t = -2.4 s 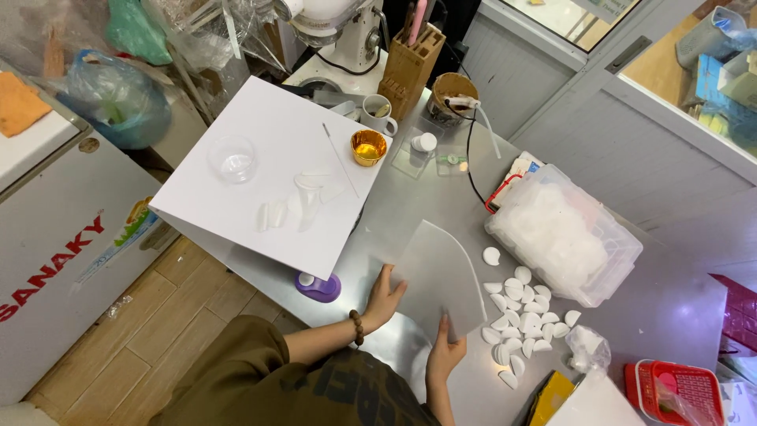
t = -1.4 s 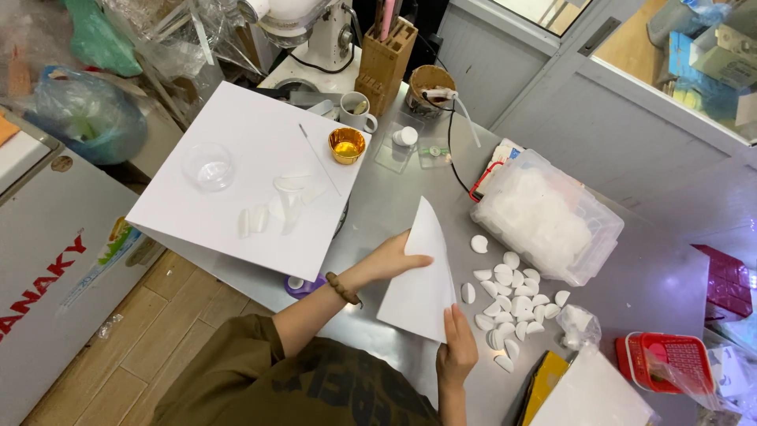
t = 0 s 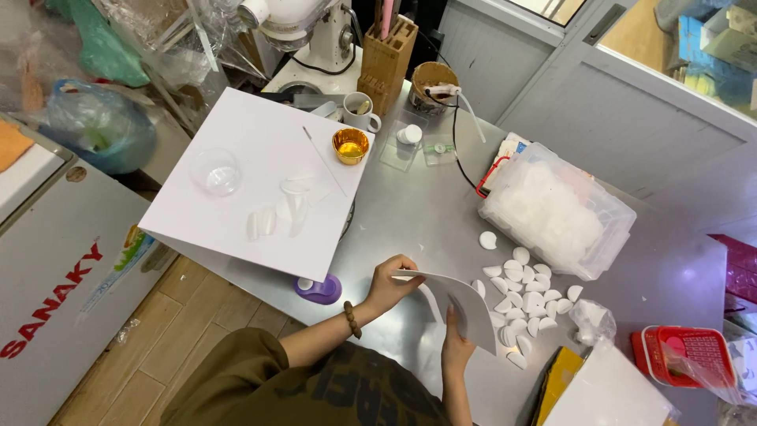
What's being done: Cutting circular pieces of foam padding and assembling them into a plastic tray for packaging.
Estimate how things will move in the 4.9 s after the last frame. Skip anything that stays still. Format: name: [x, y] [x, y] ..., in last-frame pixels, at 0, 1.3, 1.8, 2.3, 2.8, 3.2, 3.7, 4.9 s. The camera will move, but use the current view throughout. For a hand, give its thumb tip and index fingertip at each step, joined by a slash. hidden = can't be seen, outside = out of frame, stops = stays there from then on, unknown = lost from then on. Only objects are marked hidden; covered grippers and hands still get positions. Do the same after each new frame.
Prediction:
stack of white foam sheets: [455, 303] [437, 285] [448, 285] [426, 284] [440, 292] [464, 292] [453, 299] [423, 308]
left hand: [422, 277]/[414, 274] [403, 282]/[402, 272] [423, 285]/[415, 281] [411, 293]/[406, 281] [413, 294]/[410, 284] [421, 297]/[421, 283] [420, 288]/[418, 271] [389, 309]/[381, 283]
right hand: [450, 309]/[453, 303] [430, 308]/[436, 300] [471, 307]/[474, 300] [440, 315]/[447, 306] [444, 315]/[447, 305] [485, 318]/[492, 307] [467, 322]/[470, 315] [449, 316]/[451, 314]

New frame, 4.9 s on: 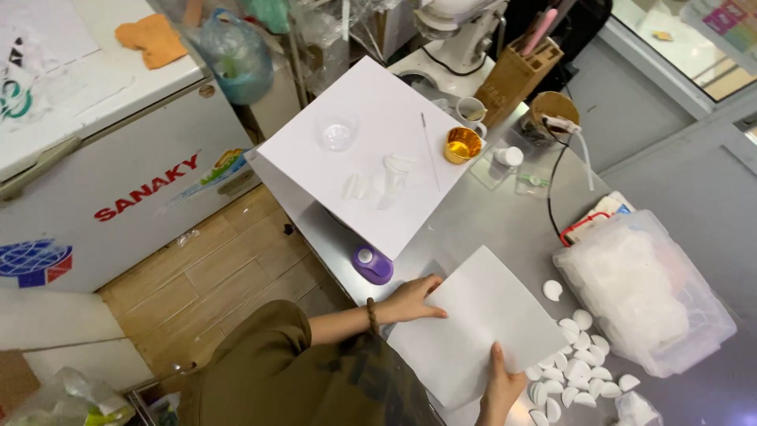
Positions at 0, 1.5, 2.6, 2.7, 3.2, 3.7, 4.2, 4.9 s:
stack of white foam sheets: [473, 328] [463, 351] [459, 345] [453, 340] [450, 336] [450, 343] [453, 332] [453, 330]
purple circle punch: [373, 264] [454, 277] [453, 275] [454, 274] [459, 268] [458, 271] [457, 271] [453, 282]
left hand: [441, 315]/[441, 287] [467, 254]/[454, 253] [462, 247]/[454, 253] [460, 243]/[454, 251] [463, 238]/[458, 246] [459, 240]/[453, 249] [459, 241]/[454, 244] [456, 251]/[452, 251]
right hand: [495, 345]/[497, 344] [489, 356]/[493, 356] [485, 349]/[488, 352] [480, 341]/[482, 344] [475, 335]/[477, 337] [475, 338]/[478, 341] [476, 335]/[478, 336] [478, 332]/[480, 334]

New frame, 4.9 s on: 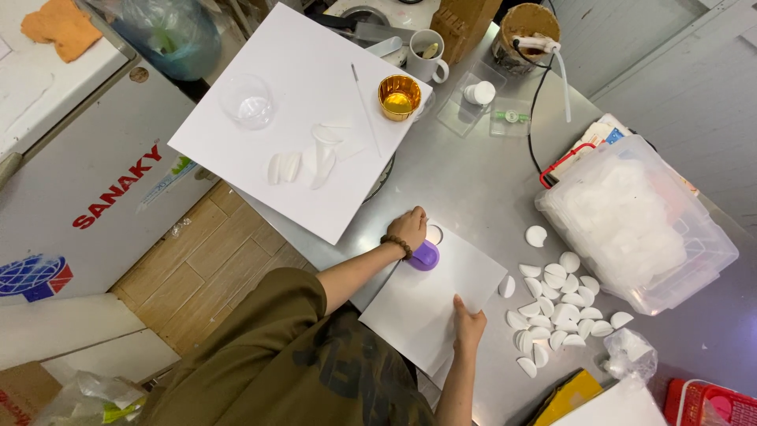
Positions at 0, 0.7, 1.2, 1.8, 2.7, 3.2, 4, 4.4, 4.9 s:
stack of white foam sheets: [433, 297] [434, 298] [435, 297] [439, 296] [440, 297] [446, 290] [447, 294] [452, 282] [450, 281]
purple circle punch: [421, 253] [421, 254] [421, 255] [415, 271] [414, 272] [407, 286] [407, 283] [402, 292] [399, 293]
left hand: [425, 218]/[422, 217] [424, 219]/[422, 220] [421, 221]/[423, 219] [413, 241]/[418, 230] [417, 241]/[417, 216] [413, 256]/[408, 230] [406, 250]/[413, 231] [409, 262]/[406, 235] [405, 263]/[402, 238]
right hand: [457, 297]/[462, 298] [457, 299]/[459, 300] [458, 298]/[461, 298] [460, 298]/[465, 297] [461, 298]/[465, 297] [467, 293]/[472, 291] [469, 297]/[474, 296] [472, 284]/[477, 283] [472, 282]/[477, 281]

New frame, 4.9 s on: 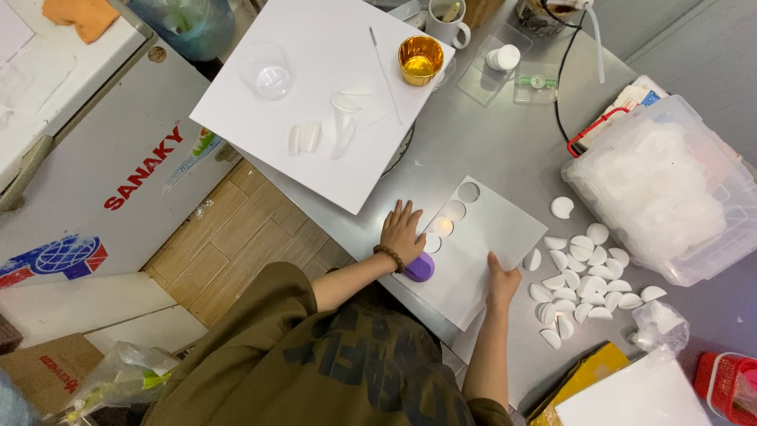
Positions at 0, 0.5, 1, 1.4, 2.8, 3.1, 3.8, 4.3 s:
stack of white foam sheets: [468, 253] [467, 255] [471, 255] [487, 250] [488, 262] [497, 250] stops
purple circle punch: [416, 265] [417, 263] [421, 265] [414, 258] [424, 253] [404, 252] [397, 228] [413, 246]
left hand: [422, 235]/[418, 210] [422, 233]/[419, 210] [423, 234]/[424, 209] [398, 229]/[405, 229] [434, 266]/[425, 242] [414, 267]/[409, 232] [407, 243]/[400, 213] [426, 256]/[421, 222]
right hand: [491, 253]/[496, 253] [488, 255]/[494, 254] [494, 255]/[498, 255] [507, 262]/[513, 263] [507, 277]/[509, 278] [517, 267]/[521, 267] stops

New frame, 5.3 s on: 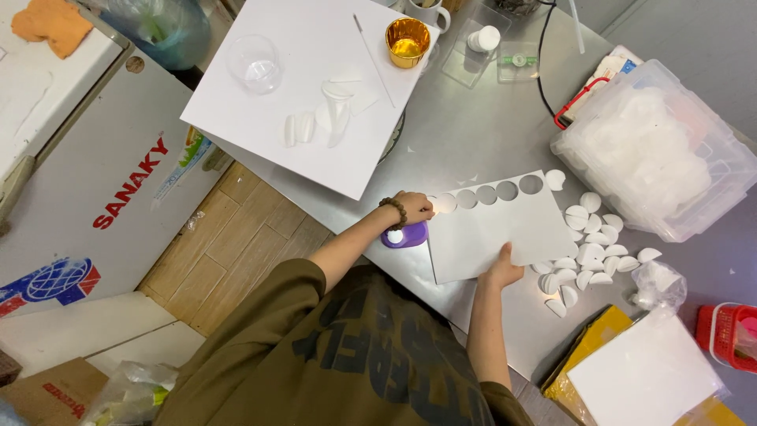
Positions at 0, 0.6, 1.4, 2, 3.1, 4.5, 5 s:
stack of white foam sheets: [494, 227] [495, 230] [474, 231] [460, 231] [461, 219] [453, 207] [451, 189]
left hand: [431, 216]/[427, 219] [434, 215]/[416, 220] [410, 213]/[406, 204] [394, 201]/[381, 195] [400, 210]/[383, 191] [384, 211]/[372, 192] [399, 204]/[385, 189]
right hand: [507, 244]/[514, 241] [508, 246]/[514, 242] [486, 249]/[491, 247] [476, 248]/[481, 245] [476, 235]/[481, 232] [469, 223]/[474, 219] [465, 206]/[469, 202]

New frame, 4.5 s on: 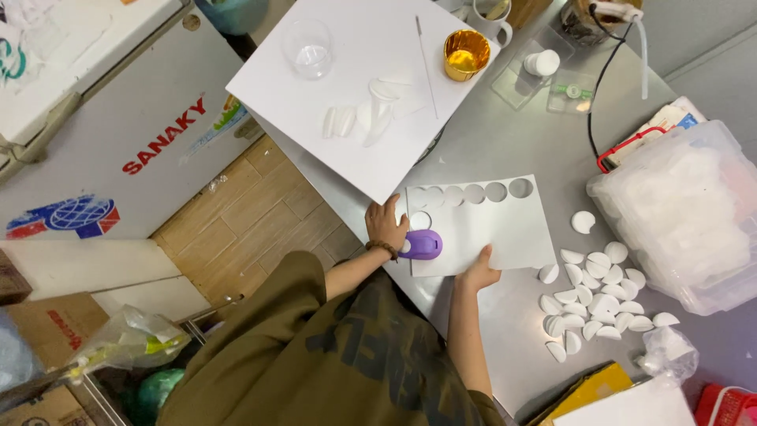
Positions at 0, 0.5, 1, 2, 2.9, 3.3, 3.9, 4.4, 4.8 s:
stack of white foam sheets: [477, 226] [478, 207] [475, 209] [486, 203] [492, 207] [496, 211] stops
purple circle punch: [419, 245] [423, 248] [422, 248] [392, 224] [397, 224] [393, 216] [370, 202] stops
stack of white foam circles: hidden hidden hidden hidden hidden [401, 238] [396, 238] [422, 248] [530, 309]
left hand: [406, 215]/[398, 193] [423, 211]/[411, 193] [425, 215]/[415, 195] [397, 199]/[389, 183] [401, 226]/[395, 209] [393, 208]/[382, 203] [383, 234]/[384, 216] [418, 247]/[416, 238] [517, 306]/[520, 287]
right hand: [489, 245]/[494, 241] [488, 227]/[493, 224] [486, 230]/[491, 227] [508, 217]/[511, 218] [478, 221]/[483, 207] [465, 247]/[471, 235] [391, 245]/[411, 234] [416, 252]/[424, 249] [508, 313]/[513, 296]

